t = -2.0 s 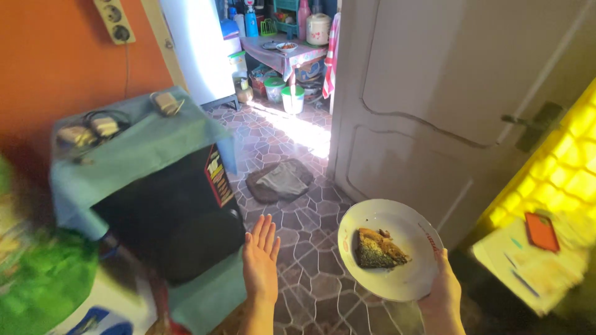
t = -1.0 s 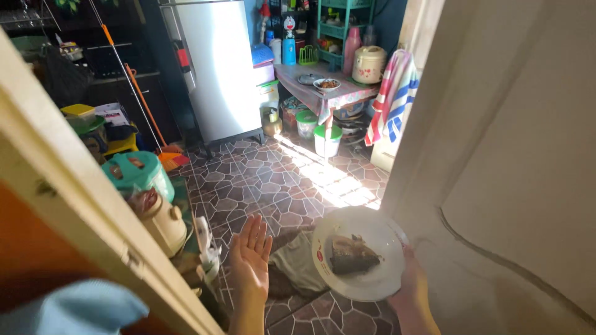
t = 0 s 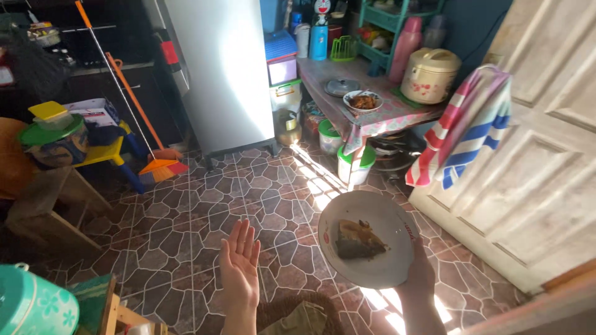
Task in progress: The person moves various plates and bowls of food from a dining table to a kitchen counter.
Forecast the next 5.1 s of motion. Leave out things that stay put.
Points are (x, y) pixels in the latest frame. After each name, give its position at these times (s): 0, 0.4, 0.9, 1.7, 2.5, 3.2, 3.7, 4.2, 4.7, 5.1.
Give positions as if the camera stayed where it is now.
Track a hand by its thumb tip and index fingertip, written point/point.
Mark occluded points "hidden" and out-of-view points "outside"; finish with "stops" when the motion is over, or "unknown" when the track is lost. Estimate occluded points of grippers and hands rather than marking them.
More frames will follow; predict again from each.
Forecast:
white bowl with fried fish: (369, 239) (357, 184) (336, 126) (317, 80) (325, 61) (337, 63) (343, 71) (344, 69) (344, 62) (344, 62)
left hand: (222, 241)/(239, 221) (240, 165)/(252, 157) (249, 104)/(258, 104) (270, 66)/(277, 66) (305, 55)/(308, 60) (324, 61)/(329, 65) (335, 63)/(338, 69) (337, 60)/(340, 67) (343, 45)/(346, 48) (350, 51)/(355, 54)
right hand: (421, 241)/(404, 233) (396, 183)/(385, 181) (367, 124)/(359, 126) (339, 76)/(335, 78) (344, 59)/(340, 63) (352, 62)/(350, 67) (357, 75)/(356, 79) (357, 76)/(355, 79) (362, 77)/(363, 79) (361, 81)/(363, 82)

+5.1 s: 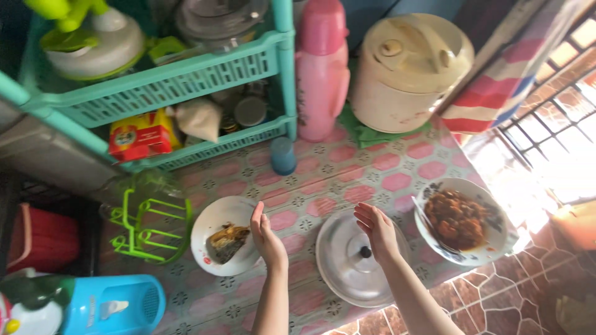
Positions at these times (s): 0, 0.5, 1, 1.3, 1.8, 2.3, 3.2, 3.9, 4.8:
left hand: (261, 217)/(260, 203) (310, 240)/(305, 232) (328, 248)/(320, 237) (386, 239)/(376, 225) (467, 186)/(465, 175) outside outside outside outside
right hand: (374, 208)/(361, 204) (401, 239)/(405, 226) (433, 241)/(428, 227) (512, 244)/(502, 229) outside outside outside outside outside

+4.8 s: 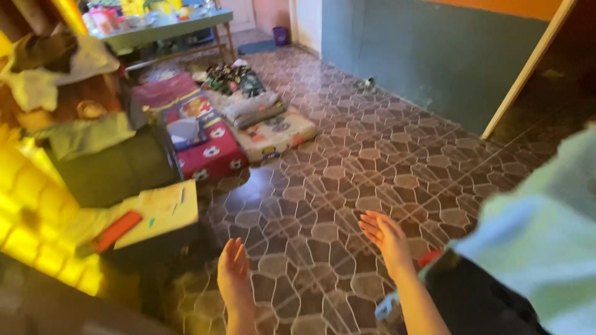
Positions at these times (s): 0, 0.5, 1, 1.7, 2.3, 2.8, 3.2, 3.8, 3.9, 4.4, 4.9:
left hand: (223, 255)/(230, 242) (257, 141)/(263, 138) (295, 64)/(298, 63) (305, 14)/(308, 14) (315, 11)/(316, 11) (312, 10)/(314, 9) (305, 3)/(306, 3) outside outside (275, 1)/(275, 2) outside
right hand: (381, 218)/(369, 213) (375, 133)/(368, 132) (379, 54)/(377, 53) (361, 5)/(360, 6) outside outside/(347, 1) outside outside outside outside outside

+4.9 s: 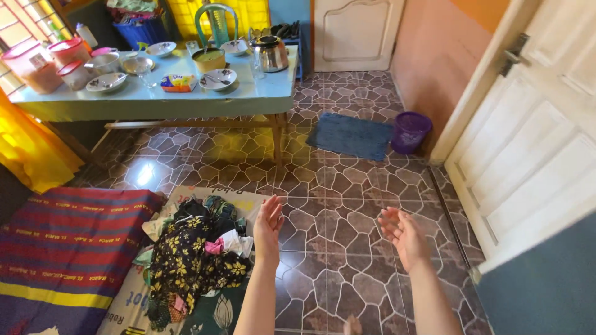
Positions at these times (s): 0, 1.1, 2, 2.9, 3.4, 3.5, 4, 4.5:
left hand: (261, 208)/(273, 197) (223, 75)/(229, 75) (194, 43)/(198, 45) (185, 62)/(192, 69) (197, 73)/(206, 84) (196, 71)/(205, 82) (196, 66)/(204, 79) (196, 66)/(204, 71)
right hand: (401, 213)/(389, 209) (299, 61)/(293, 64) (241, 37)/(238, 45) (232, 61)/(231, 71) (233, 58)/(228, 69) (233, 57)/(229, 70) (229, 55)/(226, 67) (228, 58)/(223, 63)

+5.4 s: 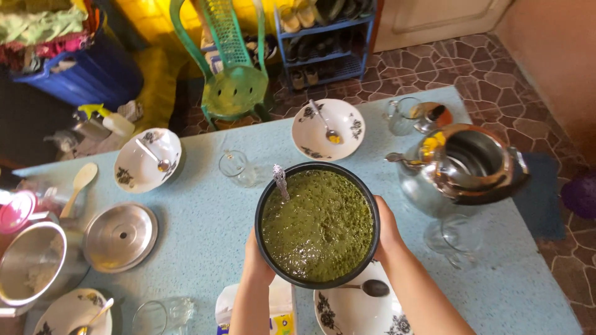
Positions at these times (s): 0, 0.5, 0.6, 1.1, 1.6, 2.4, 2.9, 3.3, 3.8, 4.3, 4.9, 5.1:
pot of green soup with a spoon in it: (318, 225) (437, 232) (478, 239) outside outside hidden hidden hidden hidden hidden hidden hidden
left hand: (260, 221)/(276, 213) (354, 207)/(368, 202) (389, 207)/(404, 203) outside outside unknown
right hand: (371, 197)/(359, 205) (514, 215)/(491, 215) (561, 227)/(535, 226) outside outside unknown

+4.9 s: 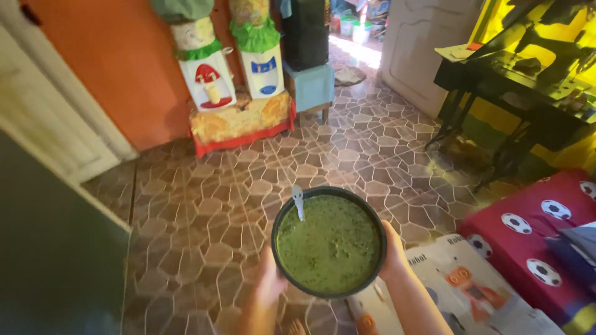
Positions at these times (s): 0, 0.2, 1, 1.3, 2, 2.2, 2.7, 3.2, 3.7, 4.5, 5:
pot of green soup with a spoon in it: (329, 242) (323, 203) (354, 101) (360, 74) (371, 35) (375, 28) (372, 12) outside outside outside outside
left hand: (278, 234)/(294, 232) (281, 190)/(295, 191) (327, 95)/(335, 97) (337, 66)/(345, 68) (351, 32)/(357, 34) (356, 25)/(362, 27) (356, 8)/(361, 10) outside outside outside outside
right hand: (381, 223)/(364, 225) (371, 190)/(356, 192) (387, 91)/(377, 93) (389, 67)/(380, 68) (393, 30)/(387, 32) (396, 21)/(390, 23) (390, 7)/(385, 8) outside outside outside outside

